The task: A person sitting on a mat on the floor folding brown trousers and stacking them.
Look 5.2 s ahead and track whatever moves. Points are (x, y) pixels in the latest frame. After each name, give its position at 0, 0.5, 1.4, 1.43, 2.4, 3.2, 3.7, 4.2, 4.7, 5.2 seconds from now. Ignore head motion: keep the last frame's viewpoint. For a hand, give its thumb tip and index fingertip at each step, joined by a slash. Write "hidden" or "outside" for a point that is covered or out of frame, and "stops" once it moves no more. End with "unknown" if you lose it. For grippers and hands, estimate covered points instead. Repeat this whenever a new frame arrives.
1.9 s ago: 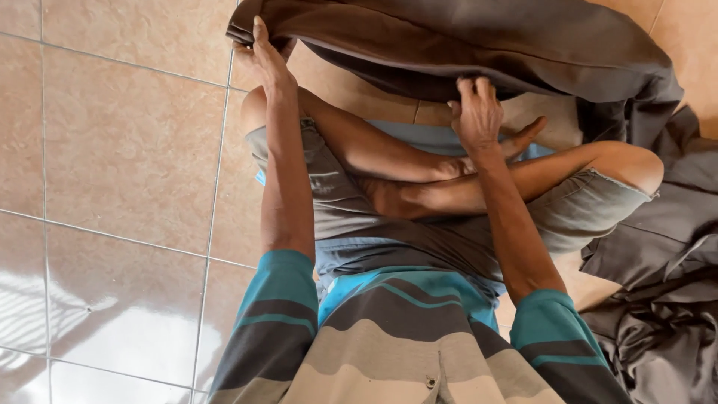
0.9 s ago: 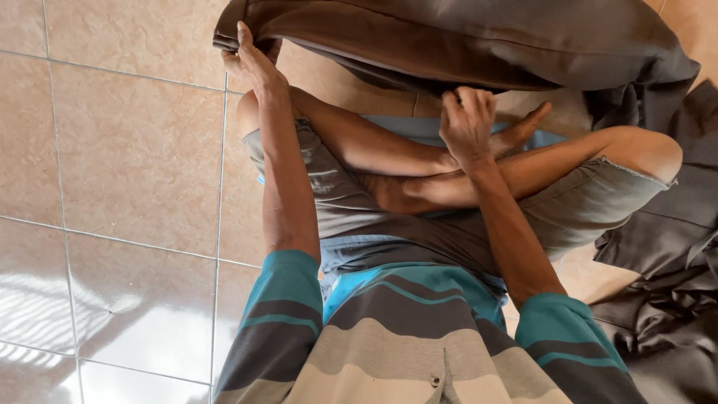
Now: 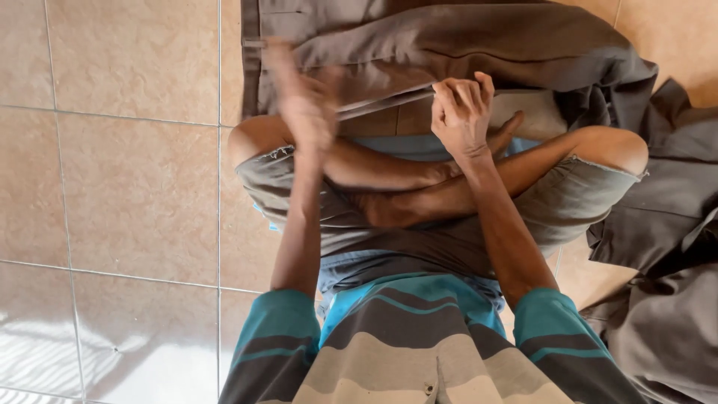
brown trousers: (438, 50) (430, 49) (391, 73) (393, 72) outside (365, 39) (367, 36) (362, 46) stops
left hand: (331, 72)/(280, 52) (372, 28)/(386, 21) outside outside outside (311, 104)/(309, 64) (308, 98)/(292, 64) (304, 101)/(305, 61) (320, 105)/(319, 65) (352, 97)/(343, 57)
right hand: (449, 92)/(434, 88) (462, 54)/(456, 54) (492, 101)/(502, 60) (490, 100)/(492, 64) unknown

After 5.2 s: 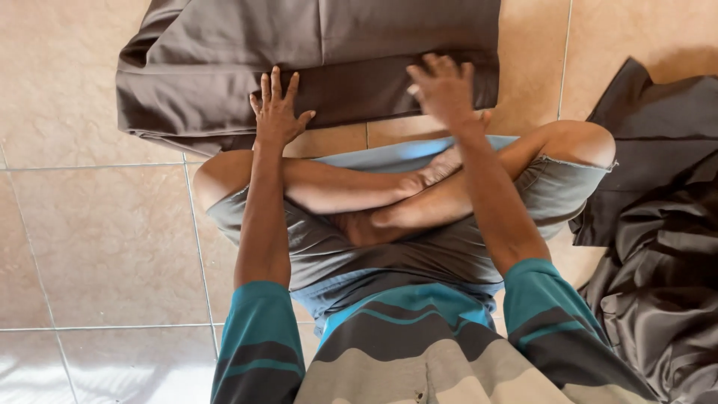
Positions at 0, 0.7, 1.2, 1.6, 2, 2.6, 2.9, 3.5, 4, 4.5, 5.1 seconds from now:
brown trousers: (314, 65) (314, 67) (312, 67) (250, 85) (259, 88) (264, 91) (226, 102) (253, 92) (255, 79) (276, 76) (310, 65)
left hand: (313, 114)/(296, 75) (327, 114)/(318, 83) (273, 86)/(256, 52) (206, 107)/(204, 81) (322, 130)/(310, 96) (309, 101)/(302, 89) (266, 95)/(282, 107) (340, 97)/(328, 99) (292, 96)/(280, 92) (301, 113)/(294, 106) (316, 97)/(303, 94)
right hand: (417, 92)/(413, 70) (477, 65)/(487, 69) (479, 59)/(488, 65) (427, 74)/(438, 73) (429, 74)/(434, 77) (416, 60)/(420, 55) (317, 74)/(312, 69) (391, 87)/(403, 79) (429, 78)/(425, 87) (410, 62)/(423, 57) (450, 58)/(463, 62)

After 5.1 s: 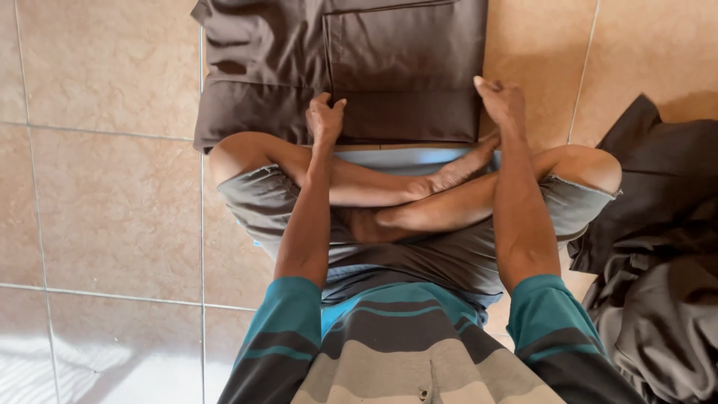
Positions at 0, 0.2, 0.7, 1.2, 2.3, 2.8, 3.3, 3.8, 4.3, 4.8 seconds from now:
brown trousers: (342, 70) (341, 73) (363, 72) (361, 69) (363, 72) (353, 69) (345, 71) (341, 65) (333, 65) (340, 64)
left hand: (343, 101)/(330, 97) (337, 101)/(331, 102) (355, 97)/(348, 92) (304, 95)/(293, 105) (228, 61)/(228, 76) (281, 111)/(263, 105) (253, 77)/(207, 86) (267, 32)/(268, 37) (309, 55)/(280, 34) (363, 91)/(348, 85)
right hand: (476, 79)/(488, 86) (471, 78)/(482, 87) (497, 86)/(507, 91) (441, 96)/(465, 70) (425, 106)/(457, 79) (425, 103)/(457, 77) (424, 102)/(457, 76) (422, 103)/(453, 74) (422, 103)/(454, 73) (503, 82)/(519, 83)

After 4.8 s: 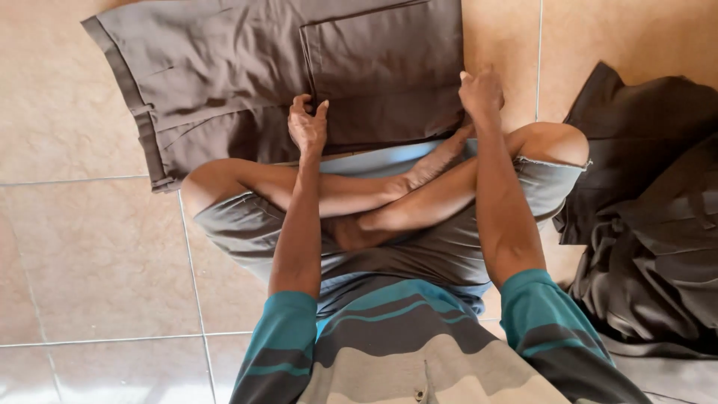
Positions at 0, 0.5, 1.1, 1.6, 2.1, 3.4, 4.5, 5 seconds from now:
brown trousers: (297, 79) (320, 71) (325, 78) (315, 85) (310, 73) (332, 76) (322, 72) (322, 71)
left hand: (325, 102)/(310, 98) (347, 98)/(333, 83) (344, 100)/(338, 86) (342, 108)/(344, 104) (350, 111)/(373, 109) (268, 101)/(255, 112) (269, 80)/(256, 79) (239, 87)/(237, 85)
right hand: (462, 70)/(477, 68) (486, 73)/(493, 73) (495, 41)/(502, 45) (485, 59)/(493, 66) outside (405, 80)/(415, 88) (397, 114)/(376, 75) (399, 114)/(378, 75)

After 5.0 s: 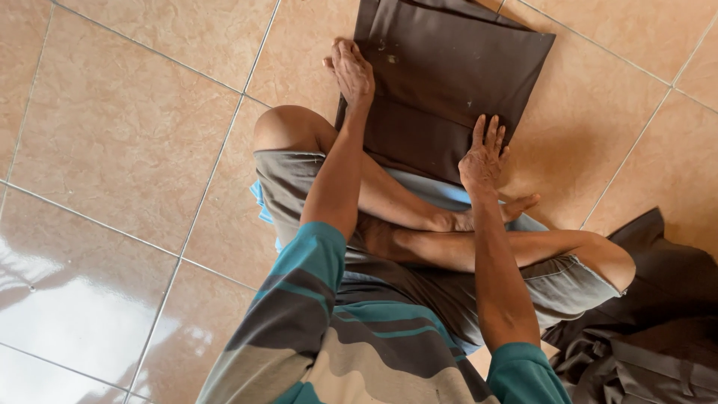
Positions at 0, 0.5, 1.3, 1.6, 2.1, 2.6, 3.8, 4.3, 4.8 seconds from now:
brown trousers: (440, 84) (436, 88) (443, 81) (463, 84) (448, 32) (434, 68) (469, 77) (474, 88) (474, 75)
left hand: (356, 52)/(356, 49) (375, 86)/(341, 79) (381, 74)/(361, 53) (435, 56)/(435, 33) (526, 68)/(542, 79) (406, 126)/(397, 104) (375, 81)/(369, 79) (401, 153)/(391, 153) (383, 53)/(379, 49)
right hand: (480, 159)/(485, 117) (471, 132)/(502, 113) (460, 131)/(490, 112) (505, 86)/(501, 79) (557, 38)/(557, 48) (429, 135)/(430, 148) (519, 143)/(524, 149) (537, 131)/(570, 116) (480, 137)/(506, 120)

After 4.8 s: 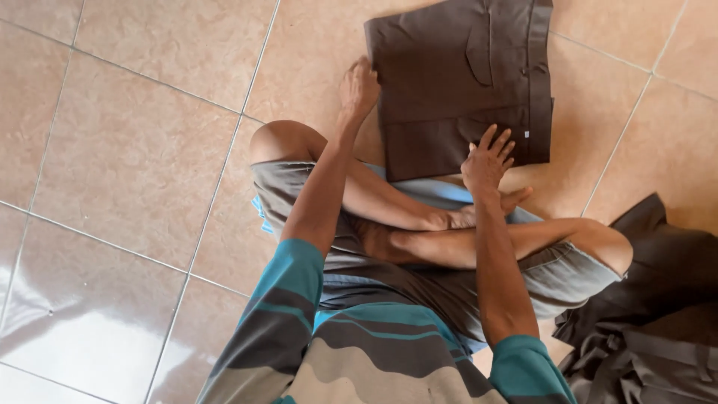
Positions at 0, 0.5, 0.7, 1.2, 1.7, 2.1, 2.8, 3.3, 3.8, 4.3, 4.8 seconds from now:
brown trousers: (460, 88) (462, 90) (458, 96) (438, 96) (436, 110) stops
left hand: (373, 75)/(369, 72) (377, 60)/(375, 33) (389, 99)/(363, 83) (355, 105)/(347, 100) (368, 110)/(357, 86) (365, 110)/(356, 85) (368, 106)/(359, 84) (369, 105)/(356, 83) (369, 107)/(357, 84) (366, 89)/(351, 89) (363, 90)/(351, 89)
right hand: (473, 145)/(496, 127) (474, 146)/(497, 126) (475, 147)/(499, 127) (501, 142)/(519, 143) (500, 154)/(507, 163) (498, 152)/(506, 161) (504, 145)/(516, 145) (504, 145)/(514, 146) (505, 143)/(513, 144) (494, 139)/(511, 145) (494, 137)/(508, 149)

